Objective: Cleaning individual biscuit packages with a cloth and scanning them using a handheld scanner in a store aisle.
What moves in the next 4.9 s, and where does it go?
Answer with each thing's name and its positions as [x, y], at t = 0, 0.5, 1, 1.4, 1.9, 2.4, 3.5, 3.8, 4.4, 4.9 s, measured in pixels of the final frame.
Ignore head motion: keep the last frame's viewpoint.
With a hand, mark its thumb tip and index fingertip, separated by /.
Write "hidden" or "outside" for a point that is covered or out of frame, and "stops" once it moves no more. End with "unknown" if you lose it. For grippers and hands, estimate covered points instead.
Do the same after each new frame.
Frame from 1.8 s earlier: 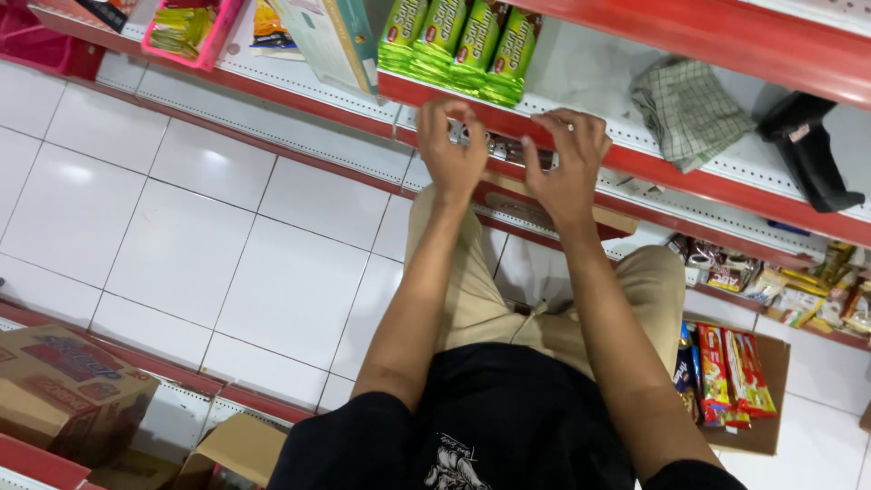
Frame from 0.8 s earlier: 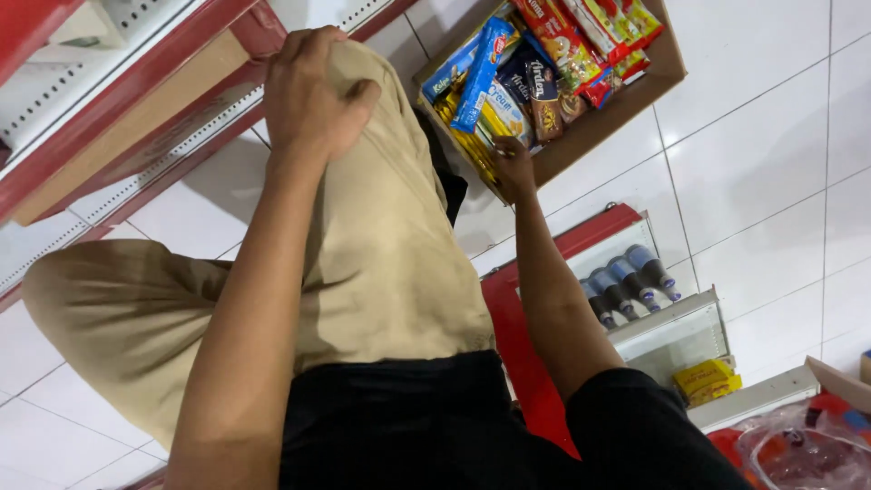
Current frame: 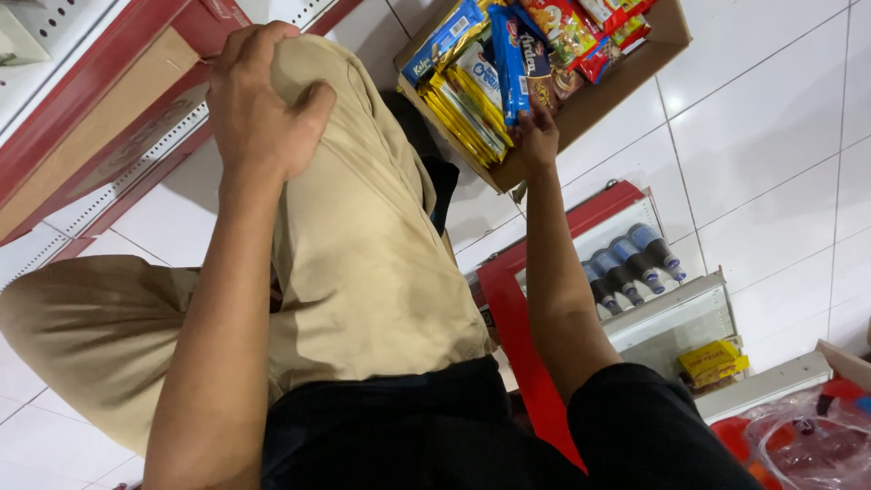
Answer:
white Cream biscuit pack: [483, 79] [483, 79] [483, 79] [483, 79] [483, 79] [483, 79] [483, 79] [473, 66] [471, 90] [465, 241]
blue biscuit pack: [510, 68] [444, 44] stops
yellow biscuit packs: [463, 118] [464, 109] [458, 103] [453, 101] [450, 102] [454, 99] [452, 103] [457, 110] [459, 133] [459, 133]
left hand: [315, 89]/[289, 33] [310, 92]/[288, 33] [308, 93]/[285, 37] [302, 94]/[279, 35] [300, 96]/[279, 39] [299, 93]/[282, 36] [302, 102]/[282, 44] [298, 101]/[277, 44] [295, 110]/[275, 54] [303, 93]/[252, 25]
right hand: [520, 112]/[528, 95] [438, 106]/[441, 84] [466, 139]/[494, 99] [466, 142]/[488, 96] [463, 150]/[465, 103] [473, 137]/[461, 111] [472, 146]/[481, 109] [485, 102]/[490, 91] [496, 122]/[502, 111] [510, 175]/[514, 158]

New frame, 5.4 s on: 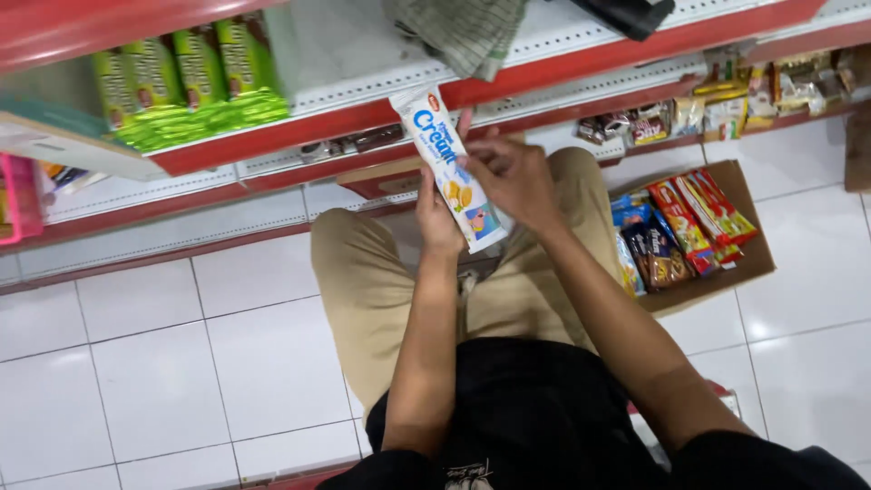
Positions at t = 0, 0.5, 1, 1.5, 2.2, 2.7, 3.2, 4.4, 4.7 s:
checkered cleaning cloth: [463, 27] [419, 43] [404, 240] [365, 95] [386, 229] [412, 87] [444, 55] stops
black handheld barcode scanner: [629, 14] [629, 14] [629, 14] [629, 14] [629, 14] [629, 14] outside [438, 196] [439, 194]
white Cream biscuit pack: [450, 166] [404, 180] [376, 172] [429, 180] [376, 166] [453, 179] [463, 175] [356, 164] [360, 162]
left hand: [415, 163]/[447, 117] [375, 176]/[391, 135] [325, 191]/[356, 142] [419, 167]/[412, 130] [353, 175]/[382, 137] [442, 173]/[461, 151] [461, 181]/[462, 151] [363, 169]/[340, 163] [368, 168]/[344, 162]
right hand: [467, 160]/[467, 151] [434, 68]/[425, 23] [430, 271]/[396, 242] [385, 116]/[372, 60] [404, 262]/[392, 213] [444, 116]/[433, 62] outside [448, 211]/[454, 213] [450, 208]/[455, 214]

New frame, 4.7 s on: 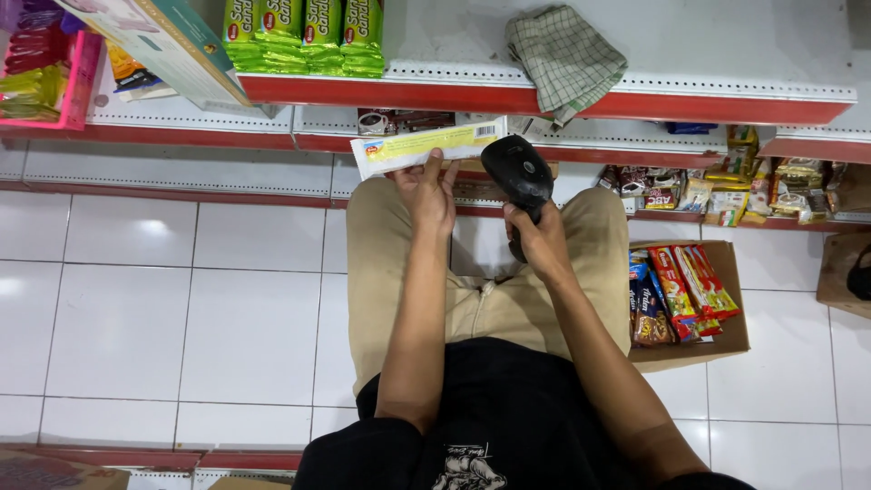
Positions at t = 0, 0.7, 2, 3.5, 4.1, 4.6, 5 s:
checkered cleaning cloth: [566, 61] [566, 61] [566, 61] [566, 54] [571, 47] [631, 69] [631, 69]
black handheld barcode scanner: [520, 184] [676, 35] [730, 44] stops
white Cream biscuit pack: [430, 146] [465, 145] [464, 56] [471, 33] stops
brown Cream biscuit packs: hidden hidden hidden hidden hidden [517, 105] [522, 68]
left hand: [436, 153]/[411, 143] [466, 152]/[446, 149] [458, 107]/[448, 102] outside outside [477, 207]/[489, 196] [493, 147]/[505, 125]
right hand: [509, 206]/[510, 213] [658, 68]/[695, 28] [476, 84]/[478, 55] [520, 122]/[548, 52] [527, 94]/[556, 41] [519, 157]/[510, 120] [505, 84]/[510, 75]

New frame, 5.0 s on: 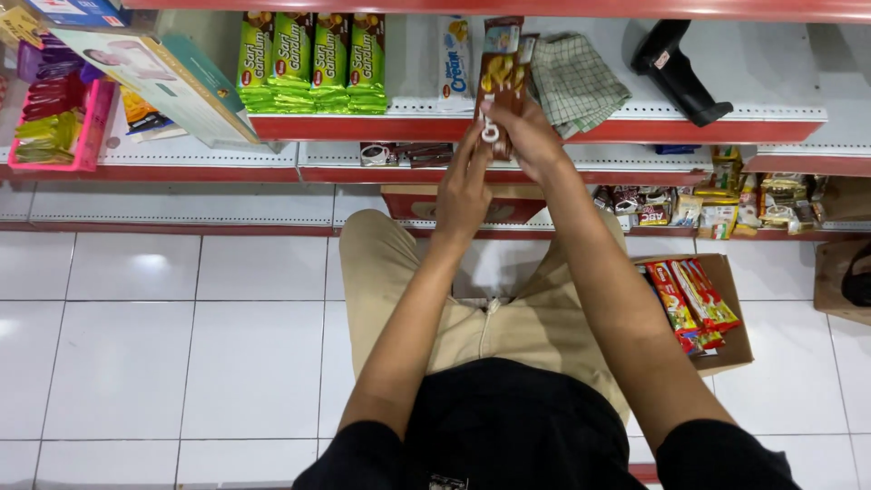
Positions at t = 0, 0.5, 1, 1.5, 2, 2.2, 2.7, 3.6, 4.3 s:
white Cream biscuit pack: [456, 59] [456, 59] [468, 81] [469, 77] [467, 77] [475, 75] [408, 57] stops
brown Cream biscuit packs: [501, 88] [498, 77] [497, 91] [497, 86] [498, 84] [502, 75] [441, 65] stops
yellow biscuit packs: hidden hidden hidden hidden hidden hidden [603, 309] [565, 295] [560, 287]
left hand: [477, 165]/[487, 143] [493, 126]/[499, 111] [483, 112]/[466, 69] [484, 132]/[474, 75] [480, 127]/[475, 77] [485, 127]/[478, 56] [596, 242]/[598, 226] [593, 249]/[579, 224] [588, 245]/[571, 220]
right hand: [486, 104]/[490, 95] [499, 76]/[518, 54] [498, 78]/[509, 47] [502, 89]/[506, 60] [498, 88]/[505, 54] [506, 85]/[517, 50] [630, 305]/[623, 303] [555, 290]/[559, 283] [582, 304]/[591, 306]

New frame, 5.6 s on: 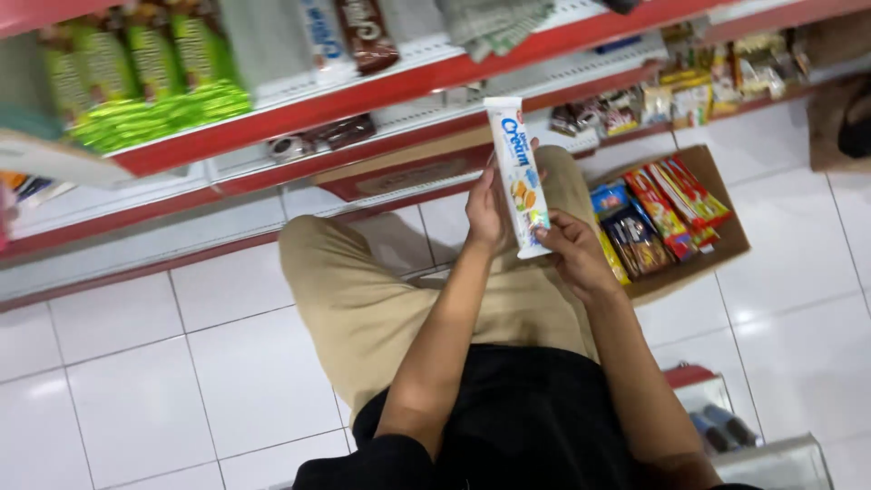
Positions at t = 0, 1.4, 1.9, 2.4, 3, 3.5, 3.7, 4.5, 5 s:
checkered cleaning cloth: [493, 19] [365, 243] [370, 98] [348, 261] [420, 35] [427, 58] stops
black handheld barcode scanner: outside outside outside outside outside outside outside [398, 203] [459, 136]
white Cream biscuit pack: [519, 177] [316, 198] [354, 201] [331, 194] [400, 214] [412, 195] [389, 180] [298, 185] [313, 182]
left hand: [485, 170]/[515, 134] [290, 204]/[337, 157] [360, 181]/[344, 148] [307, 196]/[338, 152] [392, 195]/[420, 173] [399, 189]/[410, 169] [389, 189]/[381, 166] [321, 196]/[296, 183] [330, 197]/[302, 181]
right hand: [539, 230]/[532, 219] [401, 268]/[349, 245] [407, 79]/[387, 63] [382, 275]/[343, 247] [450, 55]/outside [542, 2]/outside [544, 1]/outside [429, 230]/[420, 212] [481, 177]/[477, 143]

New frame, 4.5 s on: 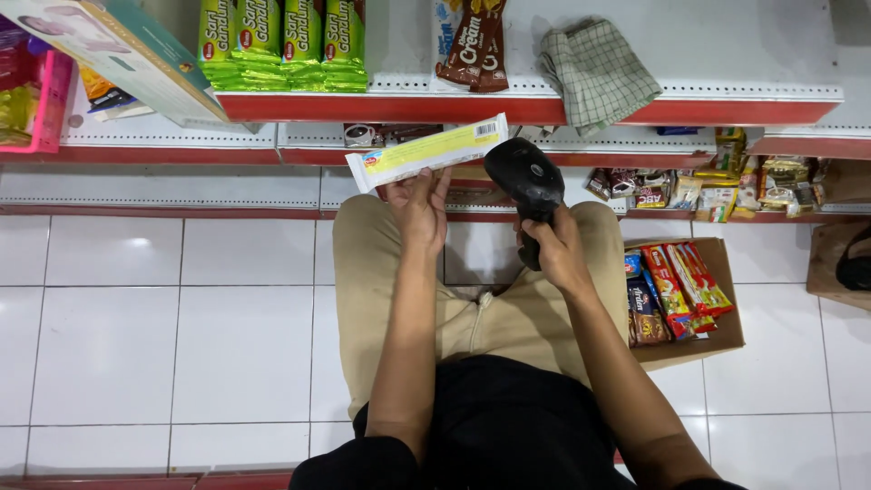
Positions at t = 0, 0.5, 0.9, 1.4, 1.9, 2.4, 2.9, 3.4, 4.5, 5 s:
black handheld barcode scanner: [528, 188] [606, 144] [670, 41] [709, 51] stops
white Cream biscuit pack: [427, 152] [439, 153] [450, 178] [442, 166] [390, 76] [423, 36] [449, 53] [458, 54] [467, 54] [467, 49]
brown Cream biscuit packs: [476, 44] [476, 44] [476, 44] [476, 44] [491, 54] [489, 52] [490, 63] [506, 60] [514, 61] [513, 56]
left hand: [426, 171]/[404, 154] [434, 174]/[410, 154] [446, 175]/[437, 159] [425, 168]/[445, 161] [406, 94]/[390, 83] [472, 40]/[393, 28] [455, 75]/[432, 58] [475, 67]/[445, 27] stops
right hand: [529, 224]/[523, 207] [591, 189]/[597, 160] [659, 75]/[690, 23] [500, 93]/[500, 42] [489, 104]/[497, 65] [489, 105]/[494, 69] [485, 111]/[494, 72] [500, 88]/[521, 62] [530, 67]/[539, 36] [534, 37]/[533, 18]

